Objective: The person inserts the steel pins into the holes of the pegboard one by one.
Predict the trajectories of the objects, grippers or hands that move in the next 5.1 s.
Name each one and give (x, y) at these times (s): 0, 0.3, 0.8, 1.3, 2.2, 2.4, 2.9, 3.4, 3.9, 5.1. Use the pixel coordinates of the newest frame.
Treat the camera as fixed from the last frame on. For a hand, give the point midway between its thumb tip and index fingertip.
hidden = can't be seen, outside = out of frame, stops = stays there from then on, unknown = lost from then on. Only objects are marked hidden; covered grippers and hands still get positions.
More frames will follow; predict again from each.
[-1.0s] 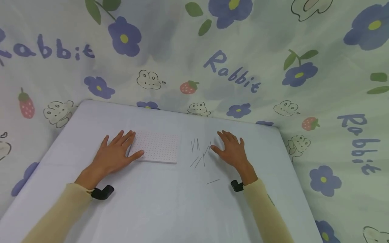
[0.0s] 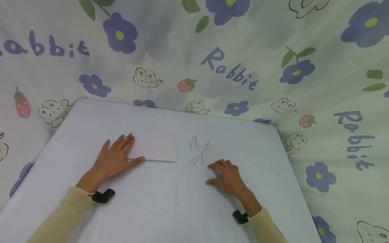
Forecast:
thin steel pin: (211, 180) (211, 180) (211, 180) (210, 184) (209, 185) (209, 184) (207, 180) (194, 157) (180, 139) (158, 140)
right hand: (201, 176) (202, 180) (203, 182) (204, 184) (205, 187) (204, 188) (202, 182) (189, 159) (174, 142) (151, 137)

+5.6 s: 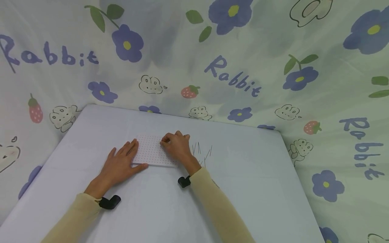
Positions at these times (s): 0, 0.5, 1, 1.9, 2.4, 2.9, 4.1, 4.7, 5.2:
thin steel pin: (211, 151) (211, 151) (211, 151) (211, 151) (211, 151) (212, 151) (211, 154) (210, 150) (195, 140)
right hand: (154, 142) (155, 144) (175, 138) (203, 146) (205, 150) (205, 151) (207, 154) (205, 149) (187, 139)

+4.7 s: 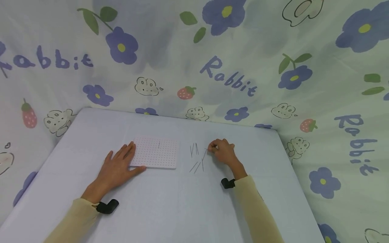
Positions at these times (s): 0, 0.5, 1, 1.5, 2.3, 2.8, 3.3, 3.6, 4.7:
thin steel pin: (208, 151) (192, 140) (175, 143) (166, 146) (162, 147) stops
right hand: (202, 150) (184, 140) (168, 140) (160, 143) (155, 145) (155, 147) (167, 144) (176, 144) (199, 155)

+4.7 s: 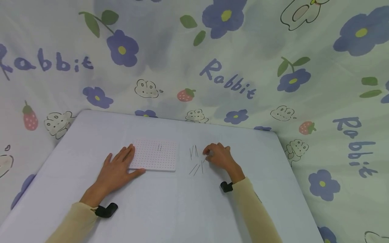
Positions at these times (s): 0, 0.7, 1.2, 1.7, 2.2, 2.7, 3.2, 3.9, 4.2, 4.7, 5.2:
thin steel pin: (204, 159) (204, 160) (204, 159) (204, 160) (204, 160) (200, 149) (184, 147) (167, 149) (164, 150) stops
right hand: (199, 157) (200, 159) (200, 160) (201, 160) (201, 160) (196, 151) (178, 146) (161, 148) (158, 148) stops

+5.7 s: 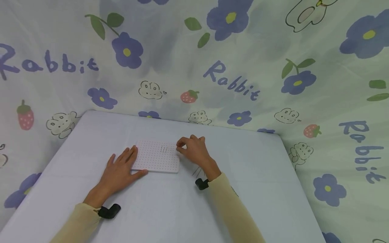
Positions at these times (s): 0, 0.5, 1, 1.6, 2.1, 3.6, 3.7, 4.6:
thin steel pin: (204, 170) (204, 170) (204, 170) (204, 170) (204, 171) (204, 170) (205, 170) (188, 155)
right hand: (170, 149) (188, 155) (196, 166) (197, 167) (199, 170) (201, 171) (201, 170) (183, 157)

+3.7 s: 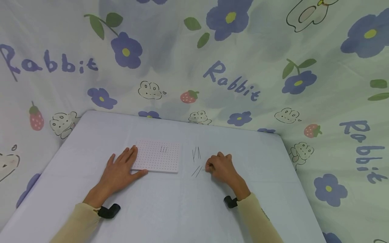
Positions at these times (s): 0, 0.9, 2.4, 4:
thin steel pin: (204, 171) (188, 155) (168, 153) (165, 153)
right hand: (201, 170) (183, 157) (162, 152) (159, 154)

